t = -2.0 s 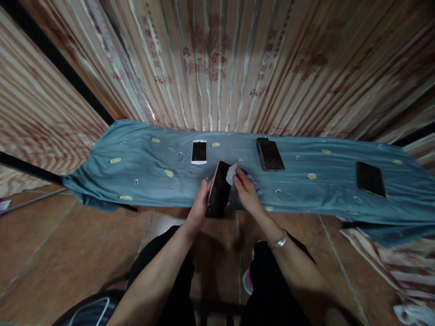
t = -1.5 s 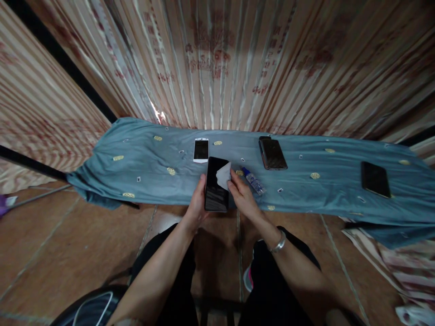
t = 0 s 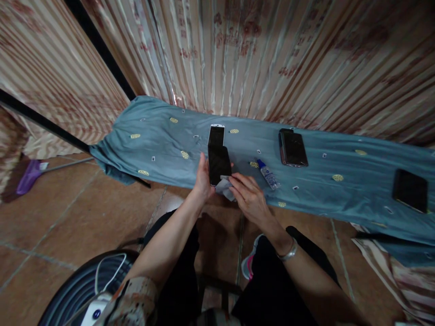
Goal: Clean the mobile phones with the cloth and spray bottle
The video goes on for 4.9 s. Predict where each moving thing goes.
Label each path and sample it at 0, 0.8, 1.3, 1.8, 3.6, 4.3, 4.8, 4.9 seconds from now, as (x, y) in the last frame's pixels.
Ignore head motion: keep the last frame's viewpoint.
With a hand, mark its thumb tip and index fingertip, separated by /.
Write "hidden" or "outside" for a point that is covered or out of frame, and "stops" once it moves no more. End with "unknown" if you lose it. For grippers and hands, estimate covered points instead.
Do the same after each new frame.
smartphone with pale lavender back: (220, 166) (228, 167) (237, 188) (240, 188) (241, 172) (242, 178) (247, 180) (247, 180)
small grey cleaning cloth: (224, 187) (221, 180) (233, 171) (241, 165) (256, 171) (246, 159) (256, 159) (258, 158)
left hand: (203, 153)/(225, 151) (212, 160)/(232, 164) (226, 165)/(243, 165) (231, 166)/(247, 165) (252, 183)/(239, 161) (251, 178)/(244, 167) (256, 187)/(246, 166) (257, 188)/(247, 167)
right hand: (231, 187)/(224, 177) (227, 183)/(220, 171) (238, 173)/(234, 161) (248, 166)/(244, 158) (255, 163)/(248, 164) (247, 170)/(245, 153) (255, 164)/(251, 150) (258, 162)/(248, 152)

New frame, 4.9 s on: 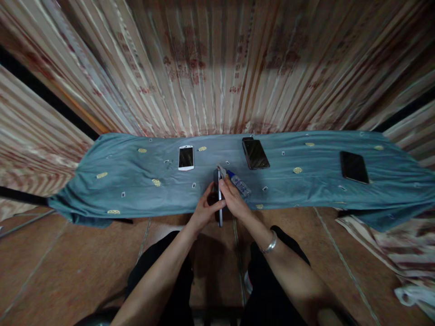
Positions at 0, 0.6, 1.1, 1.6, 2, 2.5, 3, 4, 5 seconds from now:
smartphone with pale lavender back: (219, 196) (213, 198) (210, 197) (206, 194) (210, 200) (210, 200) (213, 200) (214, 204) (213, 199)
small grey cleaning cloth: (222, 173) (210, 178) (213, 178) (207, 181) (209, 180) (212, 180) (217, 179) (210, 176) hidden
left hand: (227, 202)/(217, 182) (213, 188)/(220, 187) (205, 187)/(218, 188) (197, 184)/(210, 181) (205, 185)/(215, 182) (204, 186)/(219, 186) (208, 188)/(226, 196) (215, 191)/(224, 192) (215, 193)/(214, 186)
right hand: (220, 179)/(215, 169) (212, 188)/(209, 171) (214, 182)/(211, 170) (205, 193)/(204, 177) (207, 191)/(206, 173) (213, 187)/(208, 175) (214, 185)/(213, 170) (212, 189)/(210, 171) unknown

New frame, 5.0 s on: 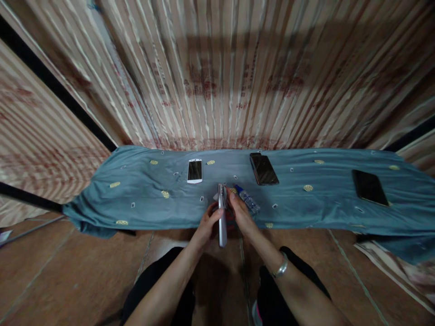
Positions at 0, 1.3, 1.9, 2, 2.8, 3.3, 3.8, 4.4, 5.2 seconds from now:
smartphone with pale lavender back: (222, 214) (219, 215) (213, 208) (216, 209) (211, 204) (200, 199) (192, 196) (201, 202) (219, 214)
left hand: (225, 208)/(223, 200) (218, 206)/(224, 202) (215, 204)/(216, 198) (219, 206)/(217, 197) (213, 201)/(211, 199) (202, 194)/(201, 197) (192, 192)/(195, 194) (201, 199)/(204, 197) (220, 212)/(221, 204)

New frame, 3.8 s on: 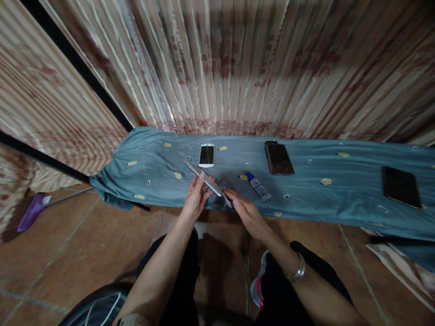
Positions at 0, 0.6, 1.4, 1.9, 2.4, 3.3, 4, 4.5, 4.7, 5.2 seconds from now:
smartphone with pale lavender back: (203, 177) (212, 184) (229, 197) (236, 203) (229, 198) (235, 202) (238, 205) (232, 204) (234, 205) (239, 209)
small grey cleaning cloth: (226, 200) (224, 195) (232, 186) (238, 184) (232, 185) (236, 187) (237, 185) (227, 185) (229, 187) (236, 180)
left hand: (204, 173)/(207, 176) (213, 181)/(215, 180) (231, 194)/(232, 188) (235, 197)/(241, 194) (226, 188)/(234, 191) (233, 195)/(239, 197) (237, 198)/(242, 199) (231, 192)/(237, 193) (232, 194)/(239, 195) (240, 202)/(245, 207)
right hand: (233, 199)/(220, 190) (228, 201)/(218, 189) (236, 192)/(227, 179) (238, 190)/(233, 173) (231, 197)/(226, 179) (237, 193)/(231, 177) (238, 191)/(233, 174) (233, 198)/(224, 183) (234, 196)/(223, 185) (243, 187)/(233, 174)

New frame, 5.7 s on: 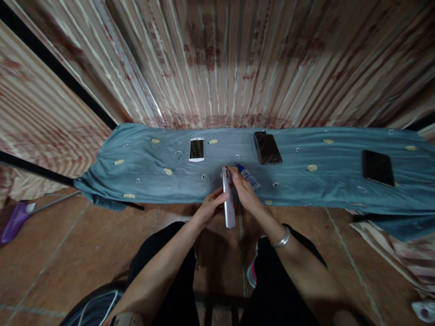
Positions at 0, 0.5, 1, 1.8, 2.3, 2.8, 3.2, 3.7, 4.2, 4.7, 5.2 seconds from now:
smartphone with pale lavender back: (228, 197) (222, 189) (220, 186) (221, 188) (211, 182) (203, 179) (202, 178) (205, 179) (212, 182) (205, 181) (216, 188)
small grey cleaning cloth: (229, 175) (226, 181) (224, 183) (226, 184) (224, 193) (220, 199) (217, 202) (217, 201) (219, 197) (211, 194) (216, 185)
left hand: (230, 194)/(233, 190) (224, 185)/(223, 183) (220, 181)/(220, 176) (220, 185)/(223, 181) (214, 179)/(215, 177) (205, 173)/(205, 176) (203, 170)/(205, 176) (211, 176)/(204, 174) (218, 180)/(214, 176) (201, 170)/(213, 176) (211, 176)/(220, 181)
right hand: (234, 172)/(224, 165) (229, 177)/(217, 173) (227, 178)/(217, 176) (228, 177)/(217, 178) (224, 183)/(213, 184) (224, 200)/(212, 188) (220, 198)/(211, 192) (217, 196)/(211, 191) (216, 190)/(210, 183) (213, 193)/(204, 186) (219, 188)/(209, 177)

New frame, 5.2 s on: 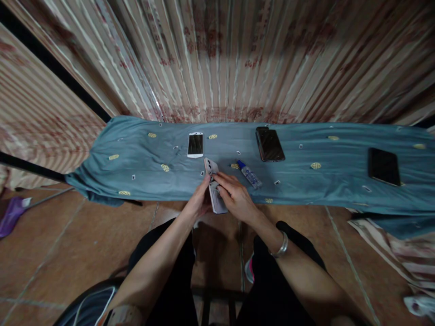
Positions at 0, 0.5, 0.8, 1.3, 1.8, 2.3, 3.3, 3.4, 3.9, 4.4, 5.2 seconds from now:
smartphone with pale lavender back: (215, 187) (219, 190) (222, 194) (223, 195) (216, 188) (210, 182) (208, 178) (207, 177) (214, 167) (212, 166) (203, 171)
small grey cleaning cloth: (215, 184) (220, 180) (224, 178) (220, 173) (213, 182) (211, 187) hidden hidden (227, 187) (222, 186) (226, 187)
left hand: (210, 173)/(220, 178) (214, 177)/(224, 179) (218, 180)/(230, 182) (217, 182)/(229, 179) (207, 175)/(222, 172) (201, 171)/(220, 174) (198, 166)/(216, 170) (197, 165)/(216, 170) (199, 165)/(213, 168) (188, 160)/(210, 154) (180, 160)/(199, 154)
right hand: (219, 187)/(208, 175) (223, 182)/(216, 169) (227, 180)/(219, 166) (227, 181)/(215, 167) (220, 189)/(208, 176) (216, 196)/(204, 187) (220, 197)/(213, 183) (221, 196)/(212, 183) (227, 182)/(221, 177) (229, 173)/(233, 177) (227, 179)/(222, 177)

